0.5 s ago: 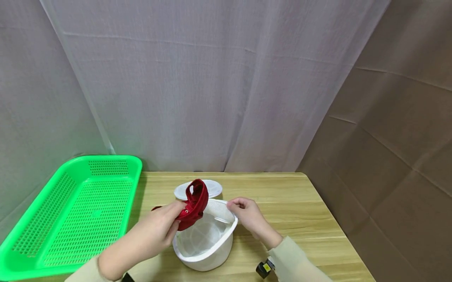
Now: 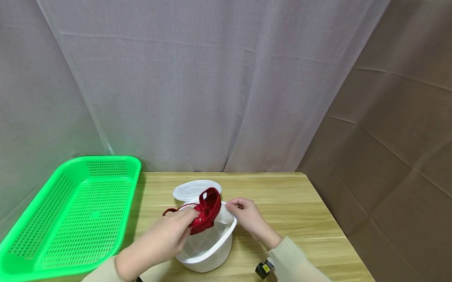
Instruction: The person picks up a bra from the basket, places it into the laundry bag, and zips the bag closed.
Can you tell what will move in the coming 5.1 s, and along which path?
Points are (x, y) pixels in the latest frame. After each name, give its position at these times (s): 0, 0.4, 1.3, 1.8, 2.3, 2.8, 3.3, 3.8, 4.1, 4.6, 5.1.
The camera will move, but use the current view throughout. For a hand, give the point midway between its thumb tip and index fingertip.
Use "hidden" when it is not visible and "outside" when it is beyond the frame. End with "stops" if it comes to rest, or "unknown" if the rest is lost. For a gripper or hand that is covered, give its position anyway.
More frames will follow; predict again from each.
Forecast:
red bra: (204, 212) (206, 217) (207, 225) (203, 231) (202, 231) (202, 231) (202, 232) (200, 232) (198, 231) (193, 225) (194, 228)
white mesh laundry bag: (203, 235) (204, 235) (203, 236) (202, 236) (202, 236) (202, 236) (202, 236) (200, 236) (198, 234) (194, 228) (194, 232)
left hand: (203, 223) (205, 231) (213, 243) (200, 216) (189, 209) (191, 219) (192, 222) (190, 220) (188, 217) (181, 212) (185, 215)

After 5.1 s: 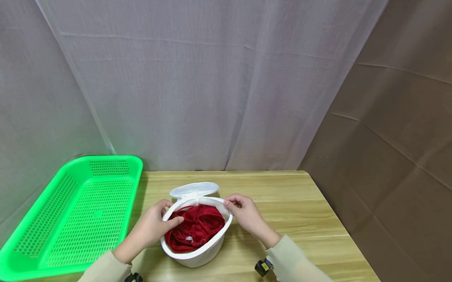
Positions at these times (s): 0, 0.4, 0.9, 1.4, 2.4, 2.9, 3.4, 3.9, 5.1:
red bra: (196, 227) (196, 228) (194, 231) (195, 228) (204, 230) (205, 232) (203, 234) (195, 238) (195, 238)
left hand: (187, 214) (186, 218) (184, 227) (185, 221) (216, 218) (220, 228) (217, 222) (200, 192) (182, 192)

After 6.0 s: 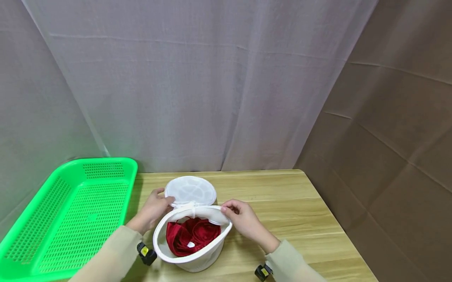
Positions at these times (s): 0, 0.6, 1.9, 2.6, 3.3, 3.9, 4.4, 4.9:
left hand: (178, 193) (178, 191) (180, 205) (179, 217) (176, 224) (177, 211) (186, 211) (185, 213)

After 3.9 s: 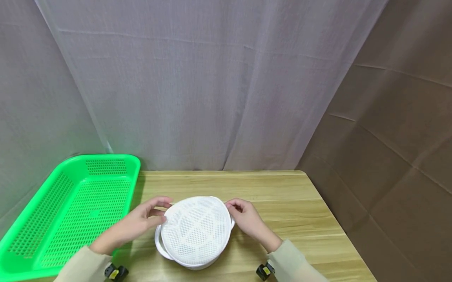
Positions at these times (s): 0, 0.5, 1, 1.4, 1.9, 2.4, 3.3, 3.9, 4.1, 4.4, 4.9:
white mesh laundry bag: (195, 233) (194, 232) (195, 233) (195, 235) (197, 232) (197, 238) (193, 243) (190, 243) stops
left hand: (179, 209) (188, 209) (187, 212) (186, 215) (187, 207) (189, 207) stops
right hand: (233, 206) (233, 206) (233, 206) (233, 206) (234, 199) (223, 197) (211, 206) (214, 213) (215, 214) (215, 214) (218, 210)

